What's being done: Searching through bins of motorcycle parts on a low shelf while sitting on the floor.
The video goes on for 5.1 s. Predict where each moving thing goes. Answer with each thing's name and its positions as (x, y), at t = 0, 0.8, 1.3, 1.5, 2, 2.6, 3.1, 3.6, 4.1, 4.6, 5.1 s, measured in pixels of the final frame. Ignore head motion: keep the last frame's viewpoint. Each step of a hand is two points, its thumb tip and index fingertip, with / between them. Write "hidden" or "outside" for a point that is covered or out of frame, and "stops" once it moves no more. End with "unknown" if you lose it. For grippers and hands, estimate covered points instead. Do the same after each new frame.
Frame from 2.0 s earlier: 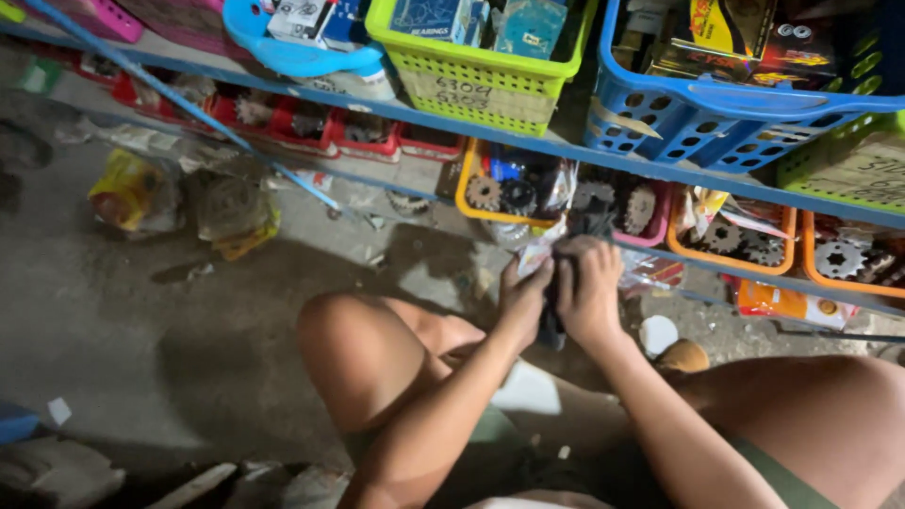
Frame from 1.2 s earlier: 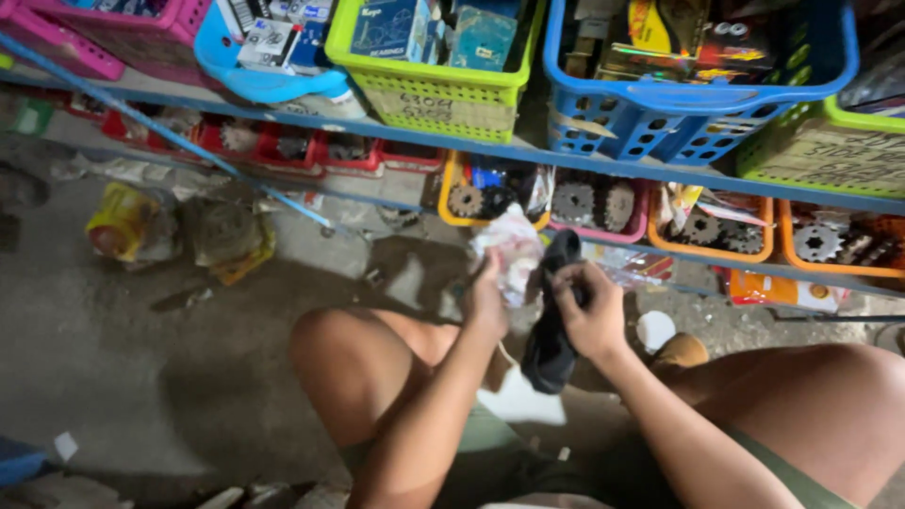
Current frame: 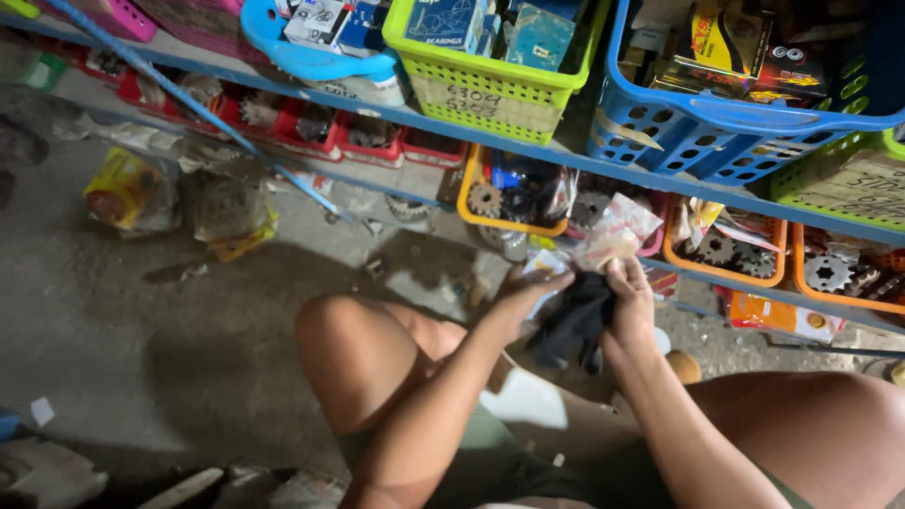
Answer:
black cloth rag: (573, 321) (485, 242) (468, 231) (470, 227) (479, 228) (492, 233) (508, 234) (594, 237) (562, 252) (577, 277) (604, 299)
clear parts packet with red print: (617, 233) (635, 221) (560, 186) (566, 175) (571, 174) (556, 179) (550, 179) (554, 177) stops
white parts packet with red and orange label: (543, 271) (432, 212) (409, 210) (414, 206) (425, 206) (439, 207) (456, 207) (523, 235) (534, 237) (545, 240) (582, 259)
left hand: (576, 280)/(549, 271) (474, 227)/(448, 224) (457, 208)/(433, 211) (465, 205)/(437, 198) (476, 205)/(449, 200) (485, 205)/(475, 208) (501, 213)/(492, 220) (511, 216)/(515, 226) (535, 251)/(552, 251) (560, 249)/(548, 238) (561, 263)/(559, 244)
right hand: (617, 264)/(617, 254) (620, 225)/(644, 226) (570, 182)/(575, 192) (578, 173)/(585, 185) (572, 193)/(584, 200) (554, 205)/(562, 198) (545, 215)/(554, 207) (610, 265)/(608, 245) (537, 288)/(557, 251) (581, 276)/(603, 249) (616, 259)/(623, 243)

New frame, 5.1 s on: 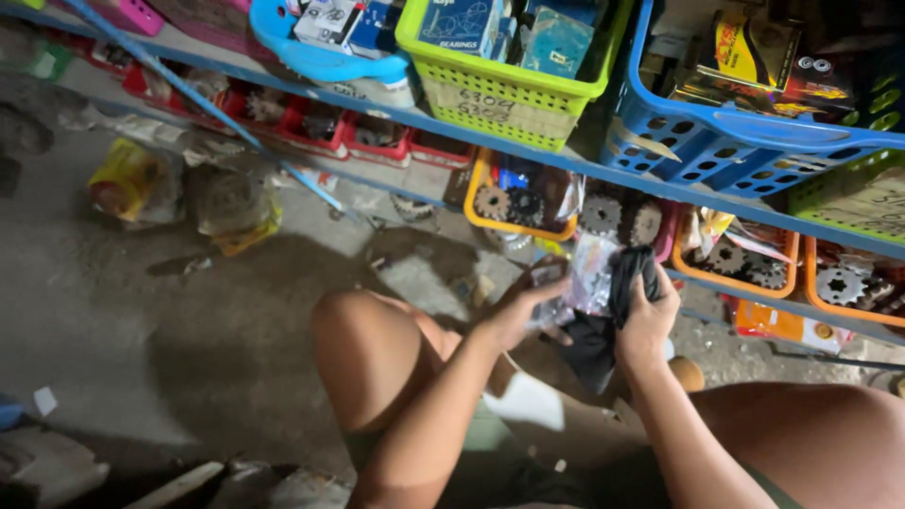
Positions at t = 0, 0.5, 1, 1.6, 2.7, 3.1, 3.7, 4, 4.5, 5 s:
black cloth rag: (611, 314) (651, 270) (557, 275) (635, 258) (585, 281) (593, 283) (549, 298) (598, 289) (561, 292) (590, 292)
white parts packet with red and orange label: (590, 274) (569, 264) (565, 276) (561, 288) (546, 277) (540, 250) (539, 246) (535, 248) (553, 260) (558, 301)
left hand: (569, 279)/(566, 258) (571, 270)/(562, 253) (537, 279)/(546, 269) (554, 278)/(551, 276) (554, 257)/(554, 254) (528, 236)/(539, 235) (517, 226)/(545, 235) (515, 241)/(535, 240) (534, 265)/(549, 264) (545, 270)/(559, 273)
right hand: (624, 274)/(631, 259) (683, 264)/(674, 249) (540, 299)/(563, 257) (638, 260)/(669, 233) (577, 277)/(595, 254) (590, 270)/(596, 263) (548, 329)/(549, 297) (599, 294)/(607, 273) (547, 301)/(568, 288) (586, 288)/(599, 286)

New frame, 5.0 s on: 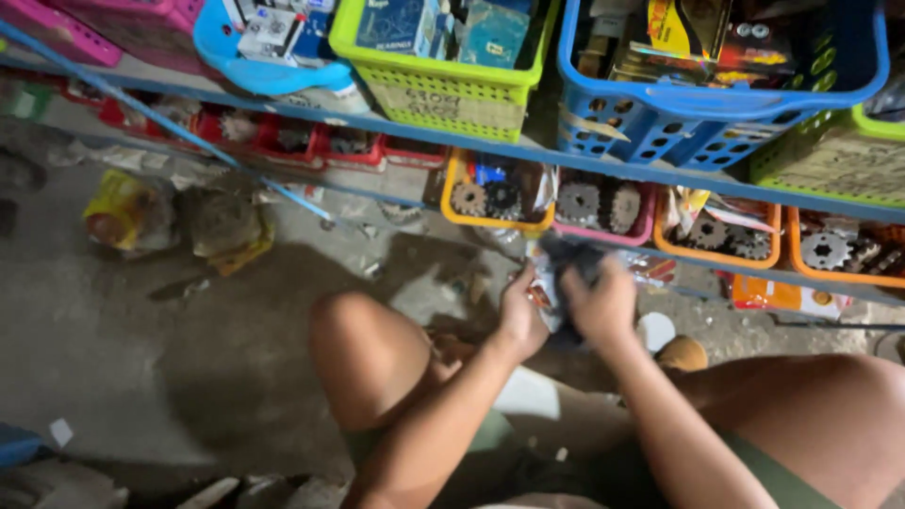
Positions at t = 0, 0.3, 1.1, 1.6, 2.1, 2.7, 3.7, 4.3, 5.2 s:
black cloth rag: (574, 276) (604, 260) (569, 320) (548, 313) (531, 284) (531, 281) (528, 264) (523, 263) (567, 254)
white parts packet with red and orange label: (544, 287) (544, 269) (575, 258) (560, 232) hidden hidden (485, 177) stops
small plastic parts packet with red and white label: hidden hidden (527, 303) hidden hidden hidden hidden hidden (537, 282)
left hand: (530, 257)/(544, 259) (521, 239)/(544, 247) (546, 245)/(551, 264) (546, 284)/(537, 278) (519, 263)/(514, 264) (519, 260)/(517, 257) (495, 234)/(517, 240) (501, 247)/(519, 244) (536, 258)/(553, 250)
right hand: (570, 272)/(583, 269) (585, 264)/(622, 232) (598, 250)/(598, 273) (577, 243)/(585, 250) (509, 167)/(506, 159) (514, 189)/(523, 194) (524, 304)/(543, 253) (514, 290)/(531, 238) (565, 273)/(561, 259)

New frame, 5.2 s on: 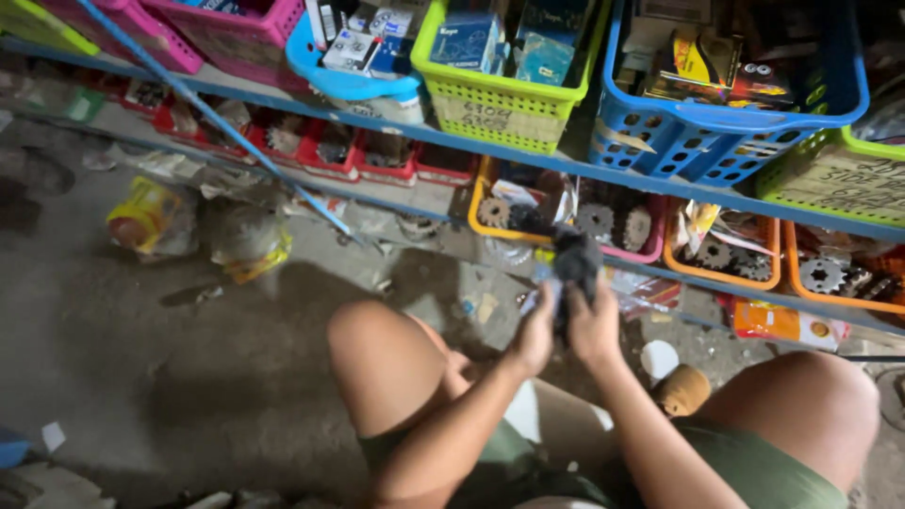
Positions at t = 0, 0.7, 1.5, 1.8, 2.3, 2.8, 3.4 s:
black cloth rag: (575, 271) (560, 307) (574, 304) (593, 297) (551, 296) (557, 293) (547, 287)
small plastic parts packet with red and white label: (544, 300) (556, 257) (538, 273) (553, 276) (545, 294) (538, 310) hidden
left hand: (545, 276)/(559, 272) (551, 270)/(567, 278) (542, 262)/(547, 276) (554, 258)/(541, 257) (526, 281)/(542, 285) (539, 285)/(551, 284) (539, 291)/(548, 292)
right hand: (573, 289)/(570, 276) (544, 341)/(544, 331) (548, 316)/(567, 318) (572, 317)/(592, 306) (542, 307)/(572, 279) (542, 300)/(550, 282) (539, 302)/(544, 280)

